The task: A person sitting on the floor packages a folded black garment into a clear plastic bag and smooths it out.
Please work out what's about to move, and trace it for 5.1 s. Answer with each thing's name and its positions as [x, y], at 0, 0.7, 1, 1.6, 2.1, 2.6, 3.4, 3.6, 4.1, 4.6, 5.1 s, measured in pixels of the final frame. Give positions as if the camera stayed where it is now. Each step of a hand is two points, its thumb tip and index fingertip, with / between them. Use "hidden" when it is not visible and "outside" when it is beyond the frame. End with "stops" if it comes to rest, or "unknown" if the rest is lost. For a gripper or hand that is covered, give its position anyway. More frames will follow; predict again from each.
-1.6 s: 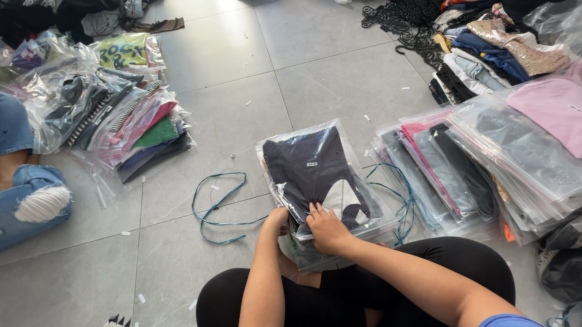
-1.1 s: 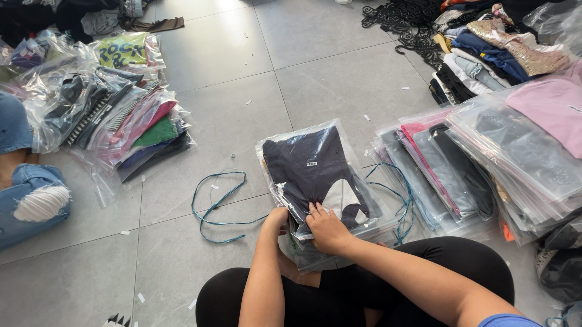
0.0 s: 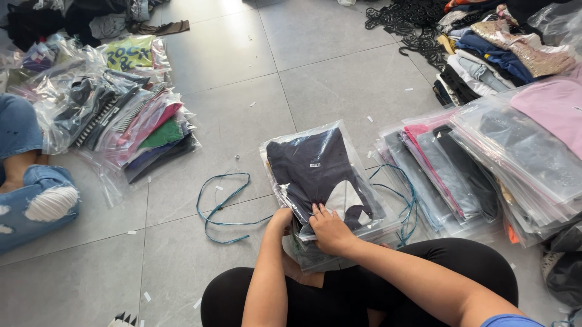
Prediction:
left hand: [299, 211]/[298, 218] [299, 210]/[295, 216] [294, 207]/[295, 218] [296, 213]/[295, 218] [294, 211]/[294, 217] [293, 209]/[293, 218] [289, 203]/[290, 215] [288, 202]/[290, 214] [286, 200]/[289, 214] [283, 199]/[287, 214] [281, 197]/[286, 215]

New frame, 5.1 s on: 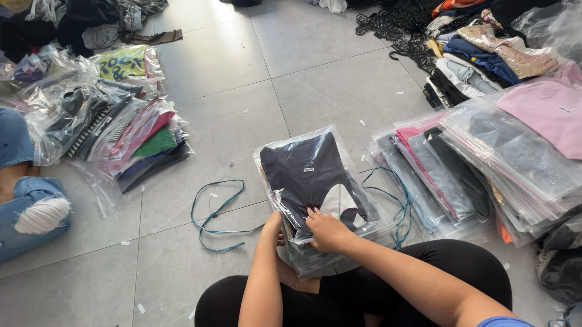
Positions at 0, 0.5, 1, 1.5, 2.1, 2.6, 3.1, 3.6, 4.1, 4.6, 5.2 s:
left hand: [276, 204]/[282, 221] [272, 201]/[281, 221] [296, 204]/[281, 211] [294, 207]/[280, 212] [296, 213]/[283, 216] [306, 220]/[298, 232] [309, 201]/[306, 213] [306, 198]/[304, 205] [293, 209]/[281, 216] [309, 233]/[312, 222] [309, 226]/[308, 218]
right hand: [313, 243]/[310, 223] [316, 244]/[311, 222] [306, 249]/[308, 221] [313, 230]/[313, 214] [312, 231]/[313, 212] [313, 227]/[313, 213] [307, 234]/[319, 218] [316, 225]/[321, 219] [318, 220]/[317, 221] [319, 226]/[320, 222] [319, 220]/[319, 220]

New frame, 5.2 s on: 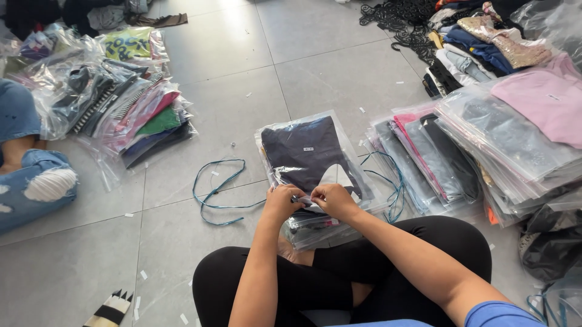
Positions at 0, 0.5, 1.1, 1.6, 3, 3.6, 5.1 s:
left hand: [304, 207]/[304, 199] [303, 212]/[302, 205] [306, 216]/[303, 216] [307, 215]/[304, 216] [303, 218]/[302, 216] [318, 217]/[315, 216] [311, 207]/[307, 207]
right hand: [313, 201]/[313, 200] [314, 209]/[313, 208] [310, 218]/[313, 218] [311, 216]/[314, 217] [326, 218]/[329, 215] [328, 215]/[328, 215] [334, 204]/[337, 203]

